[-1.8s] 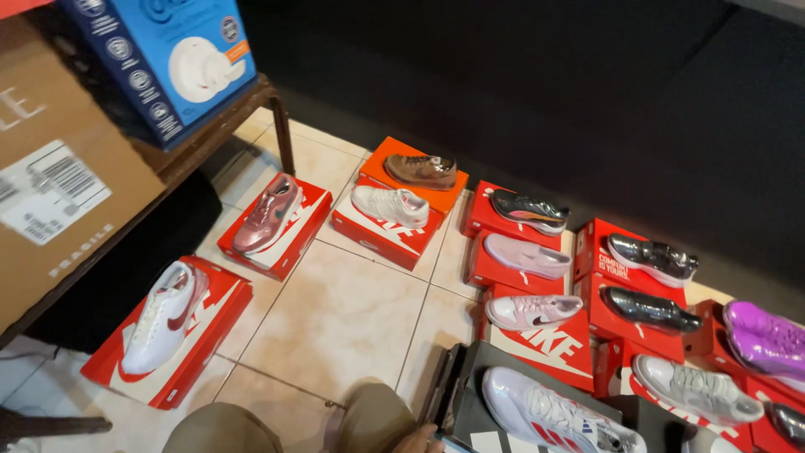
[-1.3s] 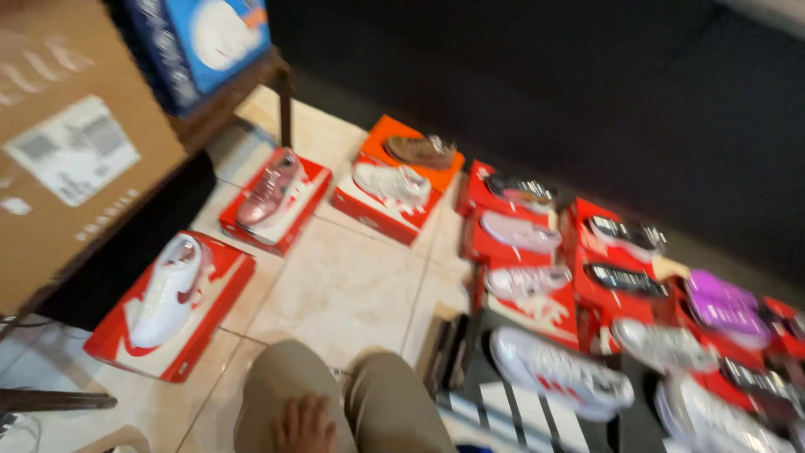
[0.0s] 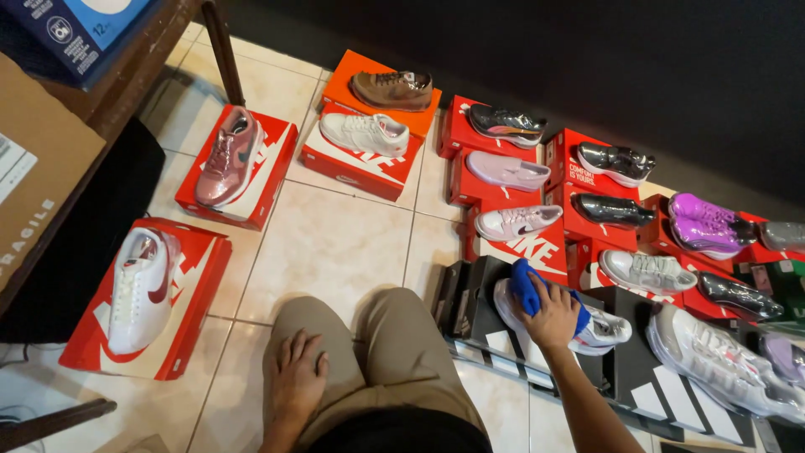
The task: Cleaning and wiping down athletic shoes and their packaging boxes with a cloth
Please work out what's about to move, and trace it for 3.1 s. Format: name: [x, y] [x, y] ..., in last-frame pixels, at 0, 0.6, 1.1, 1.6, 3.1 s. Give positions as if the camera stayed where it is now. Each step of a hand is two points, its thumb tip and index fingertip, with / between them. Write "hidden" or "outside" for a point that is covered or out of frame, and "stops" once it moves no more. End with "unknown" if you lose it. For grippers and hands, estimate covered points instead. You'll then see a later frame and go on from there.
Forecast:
left hand: [325, 359]/[316, 338] [319, 338]/[299, 317] [312, 339]/[290, 321] [311, 334]/[289, 318] unknown
right hand: [510, 303]/[532, 271] [524, 282]/[550, 271] [518, 291]/[542, 265] [516, 284]/[544, 263] [508, 282]/[537, 257]

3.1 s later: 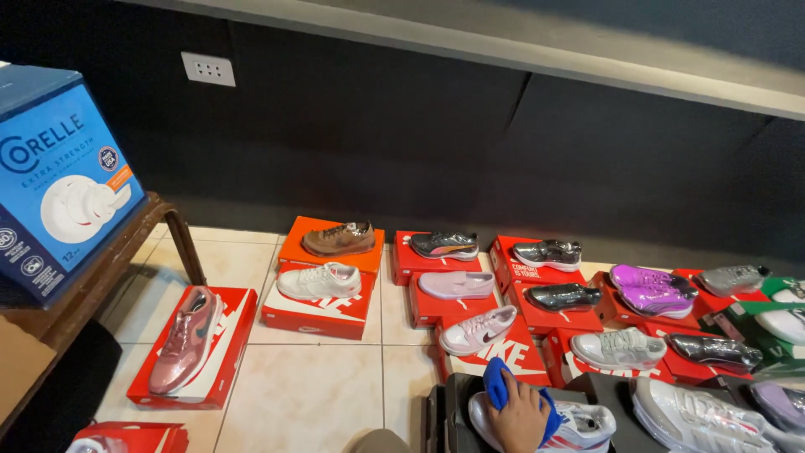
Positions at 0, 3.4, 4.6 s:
blue cleaning cloth: [509, 393] [528, 419] [356, 284]
red Nike shoebox: [318, 308] [318, 308] [331, 295]
right hand: [490, 400]/[506, 368] [500, 430]/[521, 398] [356, 308]/[357, 270]

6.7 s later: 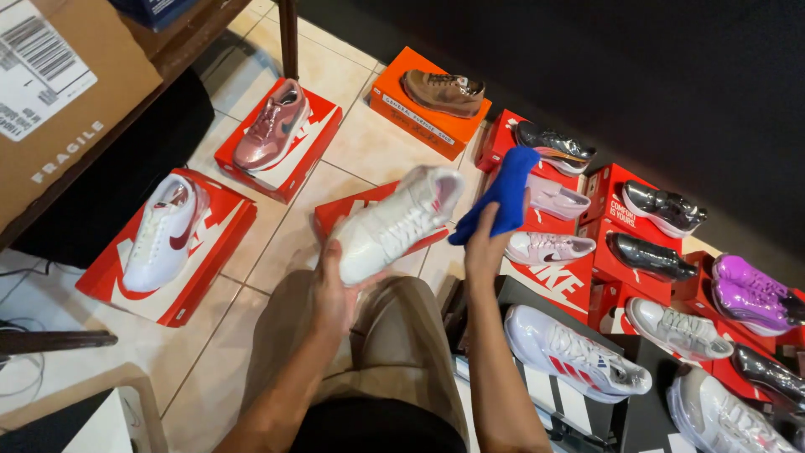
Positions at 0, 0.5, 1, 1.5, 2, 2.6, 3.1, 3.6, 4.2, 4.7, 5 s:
blue cleaning cloth: [501, 198] [377, 303] [363, 240] [370, 240] [445, 245] [430, 241] [437, 245] [432, 239] [434, 227] [493, 211] [508, 101]
white Nike sneaker with pink insole: [396, 224] [293, 270] [264, 247] [302, 225] [365, 238] [358, 226] [370, 195] [374, 174] [386, 155] [400, 135] [400, 135]
red Nike shoebox: [355, 214] [355, 214] [355, 214] [355, 214] [355, 214] [356, 196] [379, 179] [389, 166] [397, 153] [410, 140] [410, 140]
left hand: [338, 233]/[345, 215] [238, 299]/[250, 282] [212, 294]/[230, 278] [298, 294]/[269, 281] [319, 266]/[325, 275] [318, 259]/[310, 273] [324, 215]/[313, 223] [355, 221]/[323, 224] [362, 201]/[334, 200] [355, 264]/[346, 255] [392, 193]/[395, 174]
right hand: [479, 200]/[512, 189] [404, 285]/[398, 296] [352, 273]/[351, 241] [351, 276]/[352, 246] [432, 250]/[453, 243] [413, 238]/[438, 237] [420, 240]/[443, 244] [416, 233]/[439, 238] [417, 216]/[441, 227] [502, 187]/[495, 218] [504, 123]/[515, 88]

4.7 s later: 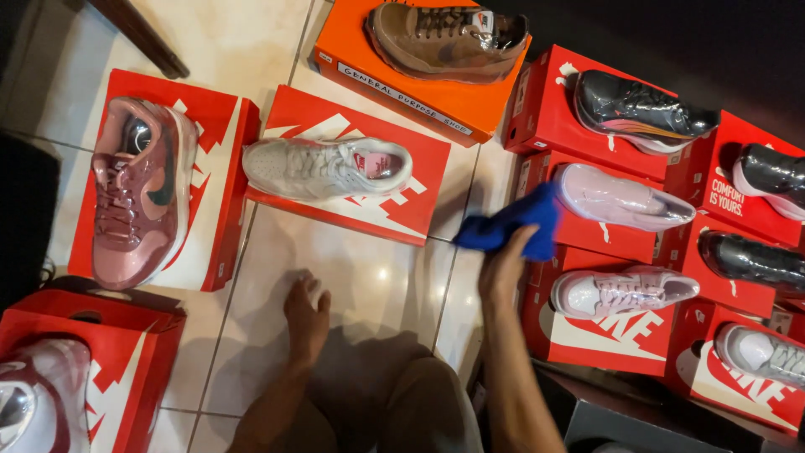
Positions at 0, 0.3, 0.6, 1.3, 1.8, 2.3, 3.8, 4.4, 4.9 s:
blue cleaning cloth: [516, 224] [546, 20] [507, 33] [495, 72] [475, 196] [499, 193] [545, 204] [518, 208] [537, 145]
white Nike sneaker with pink insole: [327, 169] [327, 169] [327, 169] [327, 169] [327, 169] [327, 169] [327, 169] [327, 169] [412, 381]
red Nike shoebox: [352, 166] [352, 166] [352, 166] [352, 166] [352, 166] [352, 166] [352, 166] [352, 166] [427, 335]
brown sneaker: [447, 42] [447, 42] [459, 49] [444, 83] [425, 209] [442, 218] [425, 176] [440, 166] [471, 84]
orange Nike shoebox: [421, 69] [421, 69] [444, 72] [432, 88] [409, 186] [413, 180] [413, 180] [426, 168] [466, 111]
left hand: [329, 291]/[314, 279] [362, 248]/[361, 218] [365, 86]/[355, 48] [347, 127]/[337, 89] [343, 244]/[322, 214] [400, 186]/[383, 194] [347, 182]/[344, 185] [310, 391]/[271, 383] [415, 441]/[422, 416]
right hand: [535, 202]/[516, 220] [535, 62]/outside [502, 87]/[510, 1] [491, 115]/[497, 48] [486, 234]/[473, 178] [487, 212]/[506, 187] [510, 233]/[541, 202] [484, 240]/[503, 202] [504, 176]/[523, 133]

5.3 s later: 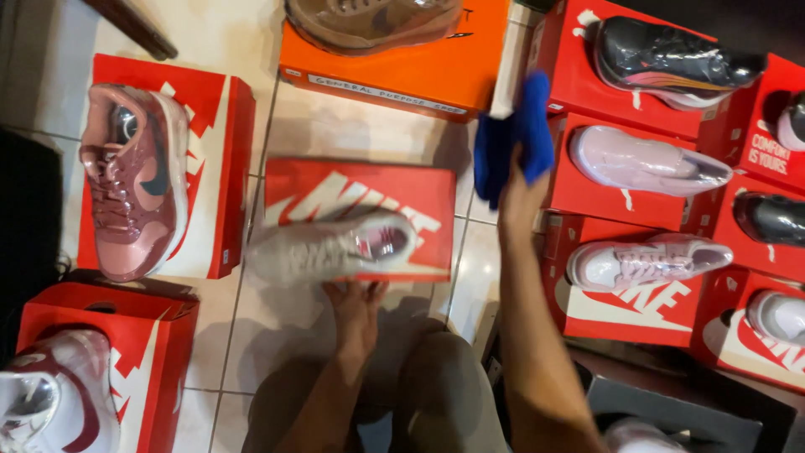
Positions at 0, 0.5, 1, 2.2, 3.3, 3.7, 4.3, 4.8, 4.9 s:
blue cleaning cloth: [516, 141] [436, 320] [536, 250] [498, 329] [537, 404] [530, 432] [590, 356] [604, 321] [583, 321]
white Nike sneaker with pink insole: [333, 248] [366, 144] stops
red Nike shoebox: [360, 220] [401, 150] stops
white Adidas sneaker with red stripes: [648, 438] [648, 438] [639, 343] [643, 432] outside outside outside stops
stack of black Adidas shoeboxes: [642, 396] [642, 396] [640, 389] [635, 427] outside outside outside stops
left hand: [349, 276]/[328, 273] [337, 311]/[330, 295] [373, 415]/[375, 388] [369, 399]/[376, 376] [370, 384]/[379, 360] [370, 380]/[378, 357] [368, 370]/[377, 346] [372, 365]/[379, 345] [374, 363]/[380, 345]
right hand: [509, 141]/[524, 132] [451, 335]/[453, 314] [503, 244]/[508, 237] [473, 316]/[483, 311] [505, 386]/[518, 382] [501, 413]/[514, 409] [618, 357]/[613, 355] [624, 321]/[630, 315] [595, 322]/[611, 312]

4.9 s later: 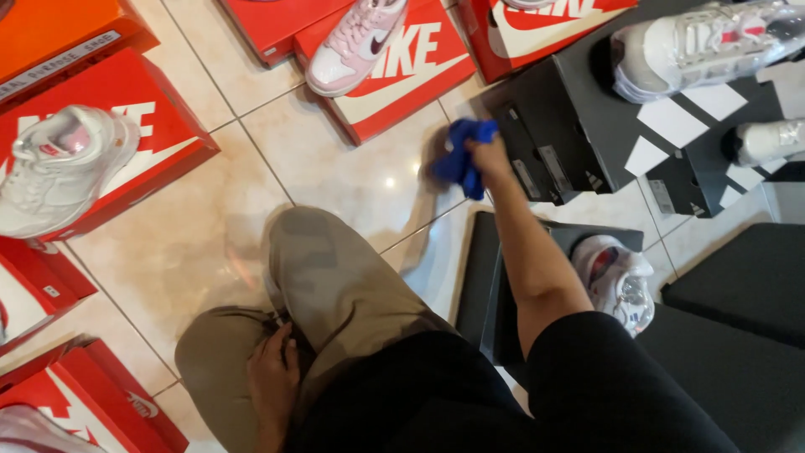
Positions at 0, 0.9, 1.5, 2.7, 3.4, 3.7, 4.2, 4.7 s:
blue cleaning cloth: [463, 156] [535, 272] [525, 314] [495, 258] [536, 247] [485, 233] [489, 98] [432, 154]
white Adidas sneaker with red stripes: [615, 283] [680, 327] [754, 332] stops
stack of black Adidas shoeboxes: [522, 289] [614, 306] [678, 325] stops
light pink Nike sneaker with black swoosh: [357, 45] [357, 45] [357, 45] [357, 45] [357, 45] [357, 45] [367, 145] [372, 206]
left hand: [290, 344]/[287, 326] [292, 341]/[284, 321] [294, 361]/[290, 342] [272, 308]/[235, 297] [406, 260]/[403, 242] [394, 248]/[362, 214] [350, 189]/[318, 189] [337, 233]/[324, 211]
right hand: [470, 149]/[479, 128] [508, 281]/[509, 263] [515, 341]/[502, 316] [484, 261]/[491, 243] [549, 240]/[551, 238] [513, 236]/[503, 226] [461, 137]/[476, 103] [412, 191]/[421, 165]

